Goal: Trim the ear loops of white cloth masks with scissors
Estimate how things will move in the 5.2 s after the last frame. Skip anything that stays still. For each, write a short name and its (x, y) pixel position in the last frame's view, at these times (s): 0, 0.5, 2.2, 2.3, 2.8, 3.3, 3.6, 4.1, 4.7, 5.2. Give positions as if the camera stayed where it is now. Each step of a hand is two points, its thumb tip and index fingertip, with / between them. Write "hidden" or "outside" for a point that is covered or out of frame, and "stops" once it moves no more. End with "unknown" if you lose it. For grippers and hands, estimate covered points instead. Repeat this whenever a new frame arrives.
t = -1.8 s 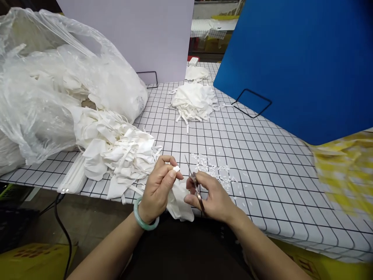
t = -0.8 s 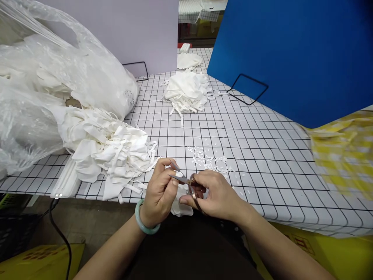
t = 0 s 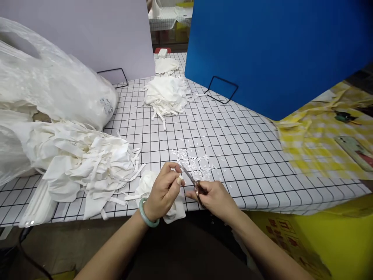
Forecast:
metal scissors: (194, 182) (165, 192) hidden (145, 163) (164, 159) (128, 146) (139, 176) (164, 176) (166, 148) (175, 154)
white cloth mask: (156, 194) (155, 194) (151, 94) (151, 94) (151, 94) (151, 94) (151, 94) (151, 94) hidden hidden
white cloth mask: hidden hidden hidden hidden hidden hidden (119, 165) (132, 167) (135, 157) (142, 169)
left hand: (179, 178)/(184, 186) (146, 204)/(151, 188) (34, 160)/(12, 144) (113, 169)/(96, 148) (92, 161)/(92, 152) (108, 159)/(114, 160) (87, 131)/(93, 135) (128, 167)/(129, 163) (139, 177)/(140, 175) (160, 181)/(168, 185)
right hand: (185, 192)/(202, 199) (160, 196)/(157, 189) unknown

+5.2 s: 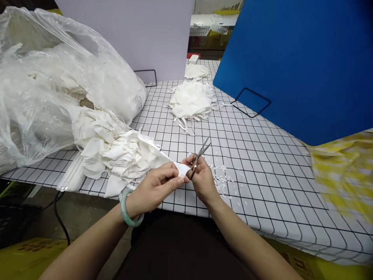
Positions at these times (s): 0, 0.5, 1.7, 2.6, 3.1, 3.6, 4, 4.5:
metal scissors: (198, 156) (197, 180) (203, 185) (227, 181) (180, 165) (187, 179) (191, 209) (190, 185)
white cloth mask: (166, 163) (161, 159) (169, 162) (183, 184) (163, 172) (158, 169) (162, 176) (164, 176)
left hand: (184, 177)/(189, 183) (181, 168)/(189, 176) (193, 176)/(198, 186) (167, 158)/(175, 152) (148, 141)/(152, 145) (118, 153)/(119, 154) (145, 172)/(145, 176) (157, 177)/(156, 182)
right hand: (181, 167)/(190, 161) (187, 192)/(193, 182) (195, 193)/(212, 199) (204, 183)/(211, 181) (162, 169)/(172, 160) (175, 183)/(182, 180) (187, 203)/(188, 203) (171, 190)/(175, 181)

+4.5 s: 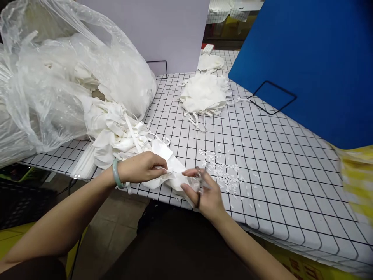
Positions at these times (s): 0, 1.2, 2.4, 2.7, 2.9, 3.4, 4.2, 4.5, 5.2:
metal scissors: (201, 182) (185, 157) (192, 169) (200, 171) (191, 181) (202, 180) (213, 188) (213, 188) (230, 193)
white cloth mask: (174, 171) (171, 169) (179, 179) (180, 182) (179, 182) (184, 187) (187, 172) (184, 169) (188, 167)
left hand: (167, 171)/(166, 176) (153, 165)/(149, 170) (178, 175)/(180, 186) (180, 168)/(191, 176) (184, 163)/(193, 175) (190, 161)/(196, 174) (207, 178)/(207, 193) (207, 180)/(209, 193) (231, 184)/(230, 197)
right hand: (181, 185)/(185, 176) (173, 162)/(174, 162) (175, 176)/(181, 174) (179, 176)/(181, 171) (178, 181)/(181, 183) (183, 184)/(187, 183) (203, 200)/(224, 204) (203, 200)/(225, 205) (219, 198)/(243, 210)

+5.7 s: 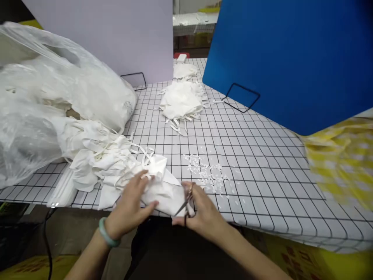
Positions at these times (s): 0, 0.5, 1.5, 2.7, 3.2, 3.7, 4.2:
metal scissors: (187, 202) (184, 57) (173, 162) (185, 158) (181, 186) (187, 197) (188, 197)
white cloth mask: (166, 188) (175, 83) (178, 99) stops
white cloth mask: hidden hidden (124, 165) (134, 168) (123, 174) (130, 174) (132, 173)
left hand: (153, 198)/(154, 183) (159, 88)/(159, 68) (140, 185)/(147, 181) (163, 184)/(171, 188) (161, 182)/(171, 195) (169, 189)/(176, 201) (173, 192)/(180, 204)
right hand: (178, 218)/(183, 192) (175, 71)/(186, 68) (154, 177)/(167, 171) (166, 171)/(178, 164) (160, 202)/(169, 194) (178, 214)/(192, 208) (178, 214)/(198, 212)

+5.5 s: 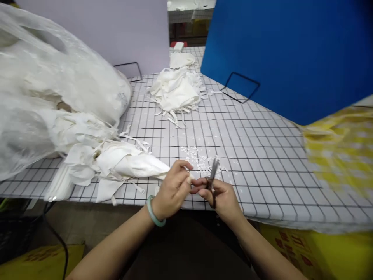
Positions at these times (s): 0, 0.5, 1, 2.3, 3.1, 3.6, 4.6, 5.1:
metal scissors: (212, 179) (240, 166) hidden (179, 151) (181, 177) (184, 182) (191, 184) (213, 193)
white cloth mask: (137, 164) (156, 166) (158, 167) (167, 185) (166, 192) (163, 183) (156, 175) (163, 191)
left hand: (191, 179)/(198, 184) (143, 176)/(143, 160) (105, 138)/(111, 140) (162, 177)/(166, 184) (157, 168)/(165, 178) (167, 174)/(173, 184) (179, 179)/(186, 186) (148, 179)/(154, 187)
right hand: (197, 190)/(197, 186) (198, 181)/(205, 186) unknown

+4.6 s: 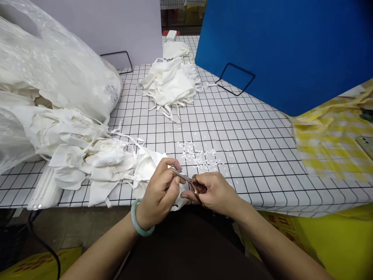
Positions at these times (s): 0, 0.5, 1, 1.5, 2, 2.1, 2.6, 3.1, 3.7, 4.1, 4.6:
metal scissors: (190, 181) (212, 189) (179, 108) (144, 124) (141, 166) (159, 169) (191, 175) (150, 175) (162, 171) (182, 186) (183, 187)
white cloth mask: (153, 173) (161, 189) (158, 148) (167, 86) stops
white cloth mask: hidden hidden hidden hidden (111, 160) (120, 164) (117, 181) (110, 187) (128, 172) (134, 175) (138, 174)
left hand: (178, 177)/(186, 184) (145, 180)/(152, 188) (141, 117)/(142, 124) (120, 144)/(128, 142) (111, 191)/(117, 190) (130, 193)/(136, 194) (134, 182)/(151, 191) (139, 200)/(160, 204) (143, 176)/(157, 188) (166, 182)/(172, 194) (172, 184)/(174, 199)
right hand: (180, 194)/(206, 195) (191, 196)/(195, 178) (156, 122)/(162, 118) (144, 130)/(149, 127) (149, 171)/(145, 170) (154, 174)/(154, 172) (160, 199)/(170, 189) (138, 186)/(149, 174) (144, 189)/(151, 183) (174, 205)/(189, 196) (174, 205)/(196, 200)

